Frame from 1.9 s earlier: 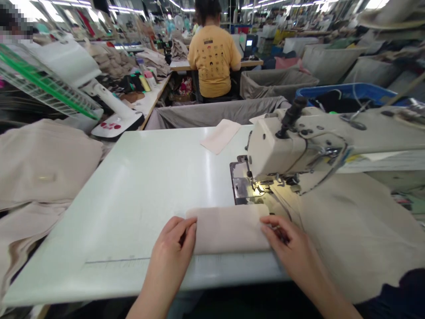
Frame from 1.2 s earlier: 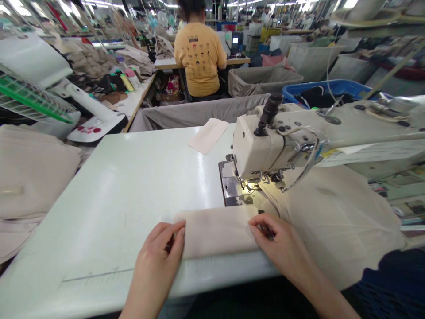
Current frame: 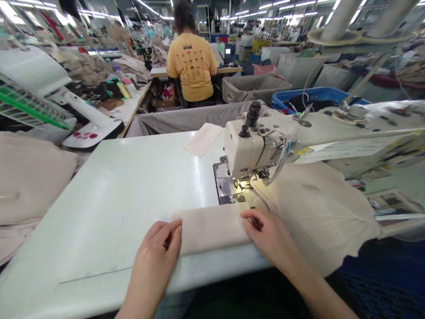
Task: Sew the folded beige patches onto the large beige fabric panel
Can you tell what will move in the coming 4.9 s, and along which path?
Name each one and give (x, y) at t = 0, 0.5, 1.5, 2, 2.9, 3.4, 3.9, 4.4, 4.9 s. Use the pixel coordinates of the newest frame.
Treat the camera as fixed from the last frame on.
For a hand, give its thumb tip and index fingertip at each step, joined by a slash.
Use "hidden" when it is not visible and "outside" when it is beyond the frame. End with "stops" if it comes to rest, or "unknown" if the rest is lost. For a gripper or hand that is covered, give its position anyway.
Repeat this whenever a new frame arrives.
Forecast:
folded beige patch: (211, 229) (214, 219) (224, 191) (225, 191) (217, 171) (217, 168) (216, 167) (199, 187) (203, 210)
left hand: (181, 227)/(183, 226) (185, 212)/(189, 213) (230, 180)/(231, 170) (229, 178)/(229, 168) (231, 198)/(238, 194) (228, 197)/(238, 190) (229, 195)/(238, 188) (234, 215)/(235, 204) (239, 233)/(246, 217)
right hand: (245, 220)/(241, 219) (248, 222)/(242, 218) (240, 220)/(238, 215) (238, 215)/(239, 213) (238, 205)/(233, 194) (242, 212)/(236, 202) (242, 212)/(236, 202) (249, 216)/(242, 204) (249, 223)/(242, 214)

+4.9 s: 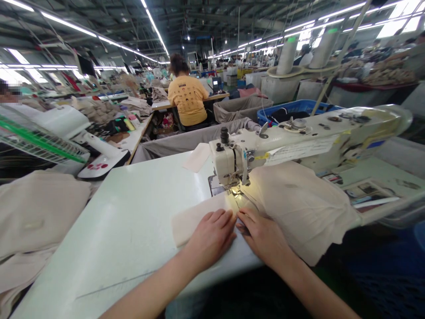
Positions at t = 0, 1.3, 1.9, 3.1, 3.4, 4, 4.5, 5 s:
folded beige patch: (201, 217) (198, 191) (197, 193) (192, 215) (198, 219) (209, 219) (212, 220) (203, 217)
left hand: (234, 234)/(239, 219) (226, 200)/(230, 195) (225, 202)/(230, 193) (222, 223)/(227, 212) (213, 212)/(223, 210) (193, 211)/(186, 212) (197, 212)/(195, 212) (233, 219)/(235, 207)
right hand: (243, 225)/(236, 217) (235, 217)/(233, 209) (236, 217)/(235, 211) (242, 216)/(240, 215) (244, 216)/(239, 212) (254, 232)/(235, 225) (255, 235)/(237, 231) (252, 229)/(235, 224)

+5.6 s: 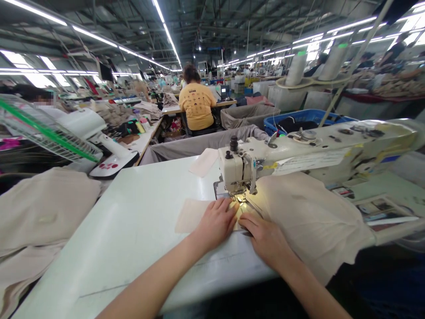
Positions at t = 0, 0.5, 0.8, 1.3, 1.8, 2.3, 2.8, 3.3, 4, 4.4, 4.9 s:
folded beige patch: (208, 215) (209, 214) (208, 214) (207, 197) (205, 193) (205, 193) (235, 244) (235, 238) (230, 214) stops
left hand: (236, 217)/(239, 207) (236, 217)/(239, 206) (235, 234)/(241, 226) (233, 212)/(234, 213) (230, 209)/(236, 203) (229, 208)/(233, 198) (237, 237)/(237, 235) (234, 235)/(237, 228) (228, 220)/(235, 212) (231, 224)/(237, 214) (231, 224)/(235, 213)
right hand: (255, 228)/(238, 226) (253, 227)/(238, 224) (256, 234)/(238, 224) (247, 217)/(233, 212) (251, 226)/(236, 215) (251, 226)/(236, 216) (248, 234)/(240, 228) (252, 236)/(241, 231) (256, 231)/(249, 225) (257, 236)/(249, 232) (263, 233)/(254, 223)

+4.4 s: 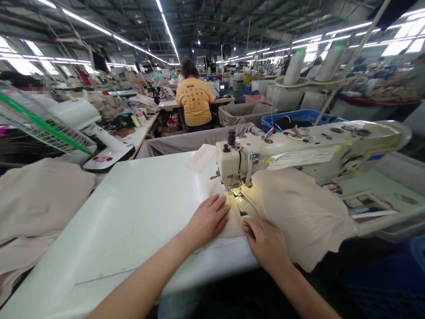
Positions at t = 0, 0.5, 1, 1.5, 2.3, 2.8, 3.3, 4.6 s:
folded beige patch: (226, 207) (227, 207) (211, 205) (205, 160) stops
folded beige patch: hidden hidden hidden hidden hidden (235, 227) (216, 226) (215, 234)
left hand: (226, 217)/(232, 208) (226, 217)/(230, 207) (218, 238)/(221, 224) (215, 209)/(220, 198) (221, 220)/(224, 217) (219, 255)/(227, 255) (192, 227)/(199, 226) (185, 239)/(193, 232)
right hand: (250, 228)/(243, 224) (256, 226)/(248, 216) (255, 230)/(246, 220) (283, 221)/(272, 212) (312, 206)/(309, 201) (243, 265)/(238, 254) (245, 226)/(250, 224) (238, 229)/(240, 227)

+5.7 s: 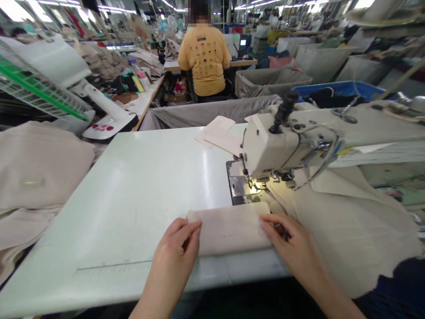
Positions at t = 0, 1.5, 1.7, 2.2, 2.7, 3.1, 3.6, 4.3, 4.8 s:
folded beige patch: (230, 229) (228, 228) (232, 219) (239, 192) (239, 189) (239, 189) (239, 187) (235, 175) (232, 162)
left hand: (198, 228)/(204, 225) (197, 228)/(201, 223) (200, 210)/(203, 211) (242, 178)/(239, 175) (243, 175)/(242, 173) (243, 175)/(242, 172) (242, 173)/(243, 170) (250, 212)/(255, 210) (245, 193)/(253, 191)
right hand: (265, 224)/(261, 221) (267, 228)/(260, 226) (263, 228)/(260, 225) (254, 224)/(252, 215) (254, 219)/(252, 214) (254, 219)/(253, 215) (252, 217)/(254, 215) (254, 212)/(250, 204) (254, 209)/(249, 197)

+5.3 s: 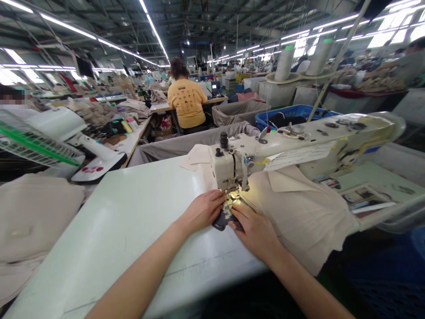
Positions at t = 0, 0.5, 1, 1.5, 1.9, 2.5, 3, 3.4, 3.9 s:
folded beige patch: (209, 182) (207, 180) (201, 225) (199, 215) (197, 199) (195, 198) (196, 199) (191, 222) (208, 232)
left hand: (221, 206)/(230, 200) (222, 208)/(229, 199) (231, 241)/(236, 224) (231, 231)/(233, 218) (225, 209)/(228, 201) (224, 209)/(228, 199) (226, 210)/(228, 198) (226, 236)/(226, 215) (196, 214)/(194, 213)
right hand: (234, 222)/(229, 212) (235, 222)/(229, 212) (242, 230)/(235, 225) (237, 224)/(232, 220) (232, 213)/(230, 212) (237, 223)/(230, 215) (237, 224)/(230, 216) (242, 220)/(237, 213) (254, 227)/(240, 212)

